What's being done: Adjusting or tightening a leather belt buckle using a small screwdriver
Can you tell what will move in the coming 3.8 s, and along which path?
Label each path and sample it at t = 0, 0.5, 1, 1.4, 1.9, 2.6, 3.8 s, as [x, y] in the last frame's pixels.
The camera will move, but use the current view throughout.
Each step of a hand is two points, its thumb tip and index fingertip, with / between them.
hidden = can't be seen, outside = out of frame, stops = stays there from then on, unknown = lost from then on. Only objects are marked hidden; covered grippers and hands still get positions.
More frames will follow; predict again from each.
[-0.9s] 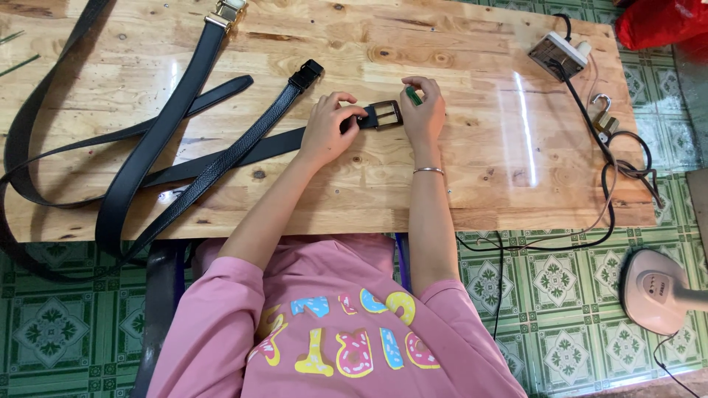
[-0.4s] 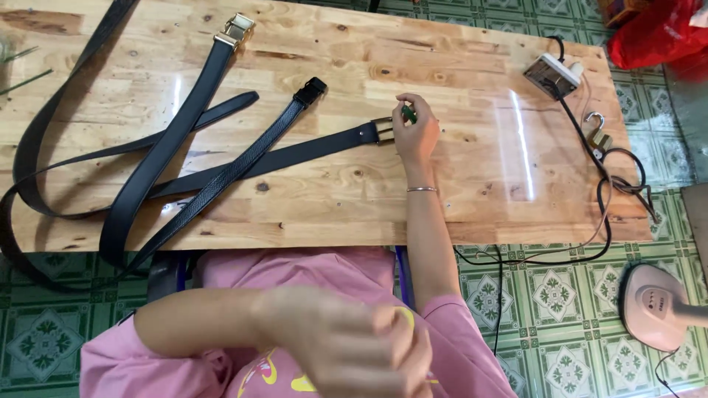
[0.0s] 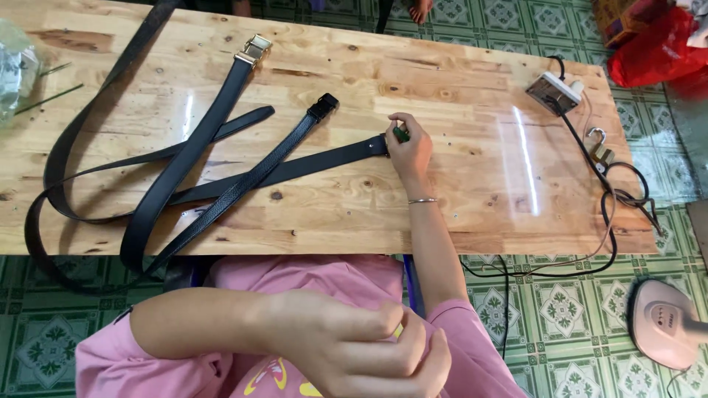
small green-handled screwdriver: [400, 134] [404, 133] [426, 132] [405, 129] [401, 128] [388, 126] [383, 117]
left hand: [430, 370]/[436, 339] [385, 341]/[406, 331] [401, 341]/[417, 337] [431, 340]/[411, 333] [439, 360]/[420, 342] [452, 364]/[433, 343] [430, 353]/[437, 357]
right hand: [394, 123]/[390, 119] [398, 121]/[393, 119] [428, 117]/[417, 120] [395, 117]/[402, 114] [388, 117]/[395, 114] [396, 124]/[390, 97] [383, 121]/[382, 102]

